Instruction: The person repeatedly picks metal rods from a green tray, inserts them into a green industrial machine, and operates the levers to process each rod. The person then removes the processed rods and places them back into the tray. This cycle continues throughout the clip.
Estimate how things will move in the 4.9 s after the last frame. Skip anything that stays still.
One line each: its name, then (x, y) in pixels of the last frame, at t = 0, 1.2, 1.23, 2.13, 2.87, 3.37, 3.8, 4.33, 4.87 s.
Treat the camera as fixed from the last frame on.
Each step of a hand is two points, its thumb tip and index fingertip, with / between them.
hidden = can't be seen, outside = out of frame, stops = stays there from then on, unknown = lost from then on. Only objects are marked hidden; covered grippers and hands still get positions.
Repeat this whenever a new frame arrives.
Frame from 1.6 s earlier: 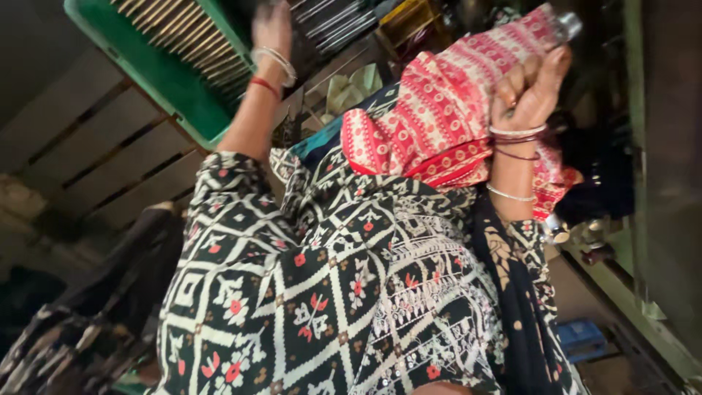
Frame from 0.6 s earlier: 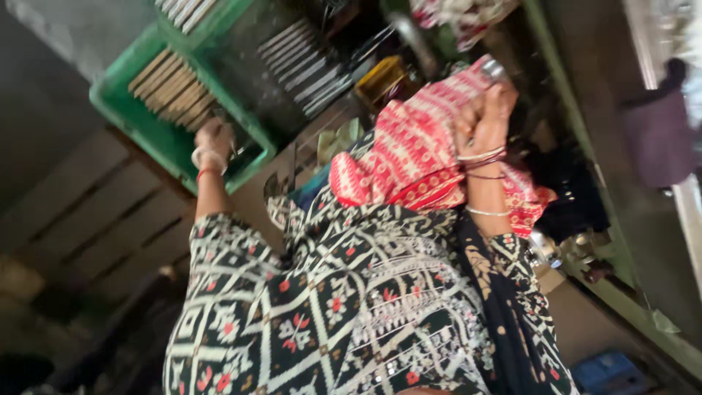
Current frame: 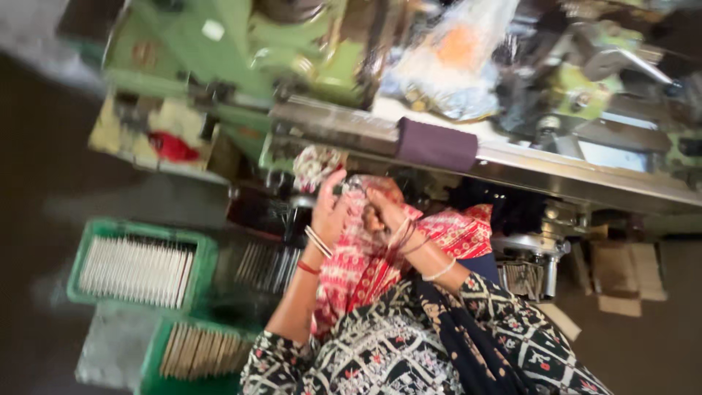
round metal clamp with pin: (349, 187) (395, 249) (395, 247) (313, 209) (428, 2) (459, 17) (455, 18) (457, 16) (460, 11)
steel rod: hidden hidden hidden (486, 18) (486, 18) (488, 32) stops
steel rod: (338, 195) (363, 206) (363, 202) (321, 209) (428, 108) (490, 49) (489, 45) (494, 41) (495, 39)
small metal key wrench: hidden hidden hidden (438, 221) outside hidden hidden hidden hidden
left hand: (348, 196)/(344, 175) (420, 238)/(408, 235) (421, 235)/(407, 232) (335, 189)/(318, 206) outside/(448, 26) (469, 5)/(474, 16) (465, 2)/(464, 17) outside/(465, 11) outside/(469, 8)
right hand: (368, 185)/(369, 204) (401, 234)/(416, 259) (404, 227)/(416, 254) (434, 223)/(430, 228) outside (662, 72)/(667, 70) (654, 89)/(666, 80) stops

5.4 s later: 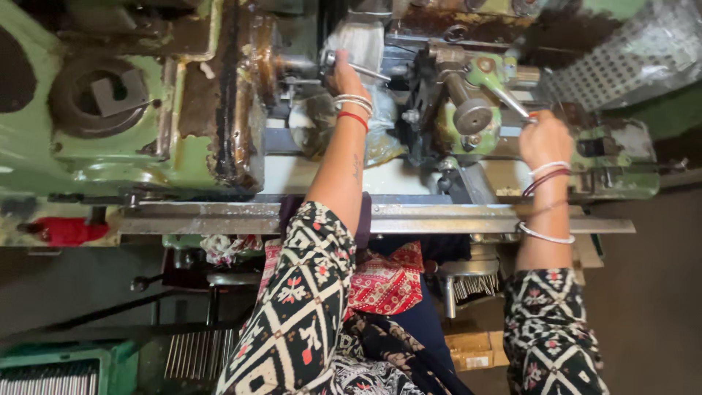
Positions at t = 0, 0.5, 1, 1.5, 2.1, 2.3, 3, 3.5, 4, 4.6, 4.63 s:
round metal clamp with pin: (329, 58) (321, 65) (315, 67) (310, 67) hidden hidden hidden hidden hidden hidden hidden
round metal clamp with pin: hidden hidden hidden hidden (72, 248) (168, 298) (220, 292) (283, 238) (284, 246) (277, 261) (277, 262)
steel rod: hidden hidden hidden hidden (68, 253) (106, 274) (192, 320) (227, 340) hidden hidden hidden
steel rod: (366, 71) (359, 75) (354, 70) (350, 68) (350, 68) hidden hidden hidden hidden hidden hidden
machine lever with black knob: (509, 100) (519, 92) (518, 97) (524, 101) (524, 101) (524, 101) hidden hidden hidden hidden hidden
left hand: (333, 35)/(337, 46) (321, 42)/(332, 56) (316, 39)/(326, 46) (380, 88)/(372, 85) (115, 235)/(89, 238) (180, 288)/(160, 288) (227, 297)/(205, 292) (221, 348)/(219, 336) outside outside outside
right hand: (531, 115)/(534, 112) (547, 99)/(546, 95) (536, 124)/(538, 105) (621, 221)/(618, 214) (428, 254)/(426, 247) (317, 273)/(318, 273) (243, 289)/(248, 294) (297, 243)/(298, 246) (299, 251)/(298, 255) (292, 263)/(299, 268) (291, 264)/(299, 270)

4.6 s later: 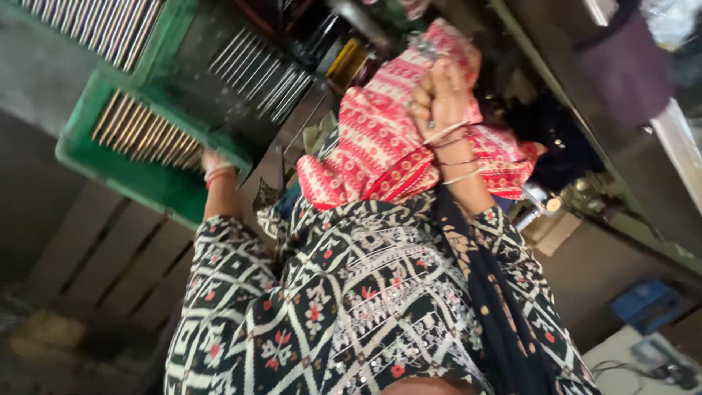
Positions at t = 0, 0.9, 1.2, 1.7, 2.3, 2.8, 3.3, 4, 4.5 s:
round metal clamp with pin: (428, 48) (421, 51) (450, 62) (455, 109) (443, 145) (354, 43) (385, 59) (499, 82) hidden
steel rod: hidden (398, 80) (413, 115) (416, 102) (421, 78) (351, 47) (382, 62) (496, 84) outside
small metal key wrench: hidden hidden hidden (452, 125) (488, 125) (513, 137) (493, 138) (570, 159) outside
left hand: (235, 153)/(217, 139) (406, 67)/(415, 36) (450, 75)/(457, 52) (466, 112)/(473, 87) (471, 141)/(435, 130) (392, 34)/(364, 51) (423, 51)/(388, 64) (544, 78)/(505, 84) outside
right hand: (441, 64)/(440, 78) (436, 67)/(426, 79) (464, 78)/(456, 81) (464, 95)/(454, 114) (495, 117)/(481, 130) (510, 135)/(505, 142) (487, 137)/(481, 143) (571, 156)/(563, 151) outside

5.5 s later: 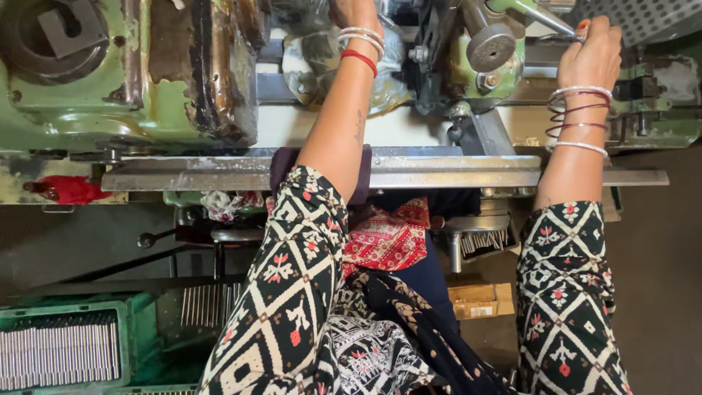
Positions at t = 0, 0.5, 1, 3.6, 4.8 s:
steel rod: (387, 21) (377, 11) (367, 1) hidden hidden
machine lever with black knob: (548, 20) (552, 22) (543, 27) (560, 32) (560, 32)
right hand: (583, 32)/(588, 21) (583, 28)/(590, 20) (569, 54)/(573, 44) outside (235, 245)/(235, 248)

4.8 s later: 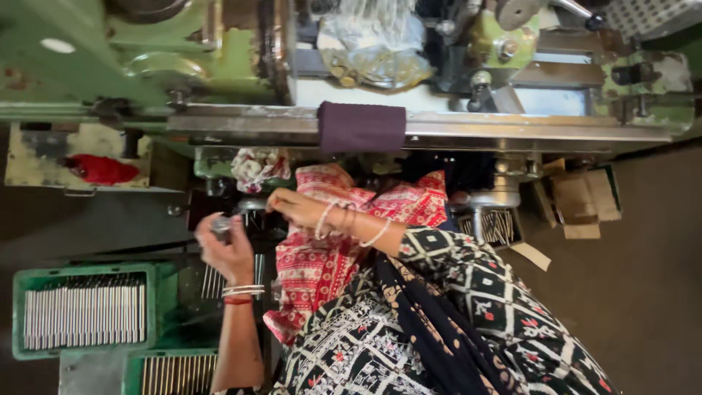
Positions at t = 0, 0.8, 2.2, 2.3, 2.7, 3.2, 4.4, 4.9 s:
round metal clamp with pin: (222, 227) (241, 223) (291, 187) (290, 188) hidden hidden hidden (289, 186)
steel rod: hidden (215, 250) (226, 311) (237, 285) hidden hidden hidden hidden
left hand: (234, 218)/(217, 218) (252, 222)/(231, 216) (219, 289)/(231, 290) (224, 279)/(238, 281) (177, 335)/(179, 334) (247, 363)/(252, 374) (149, 349)/(150, 343) (299, 201)/(282, 178)
right hand: (269, 204)/(268, 209) (259, 209)/(263, 218) (301, 185)/(299, 189) (298, 185)/(296, 189) (310, 180)/(316, 187) (320, 179)/(320, 172) (301, 188)/(306, 193) (302, 185)/(303, 203)

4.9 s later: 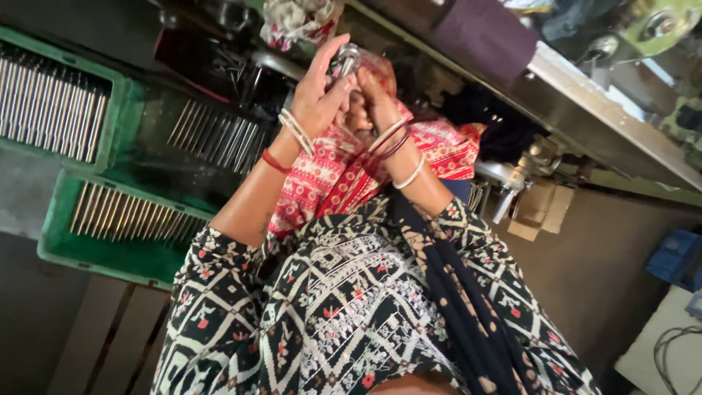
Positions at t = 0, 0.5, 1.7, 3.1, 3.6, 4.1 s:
round metal clamp with pin: (348, 55) (358, 68) outside outside outside outside
steel rod: (343, 72) (341, 82) outside outside outside outside
left hand: (351, 80)/(345, 39) (366, 73)/(360, 50) outside outside outside outside
right hand: (362, 62)/(352, 86) (382, 59)/(374, 65) outside outside outside outside

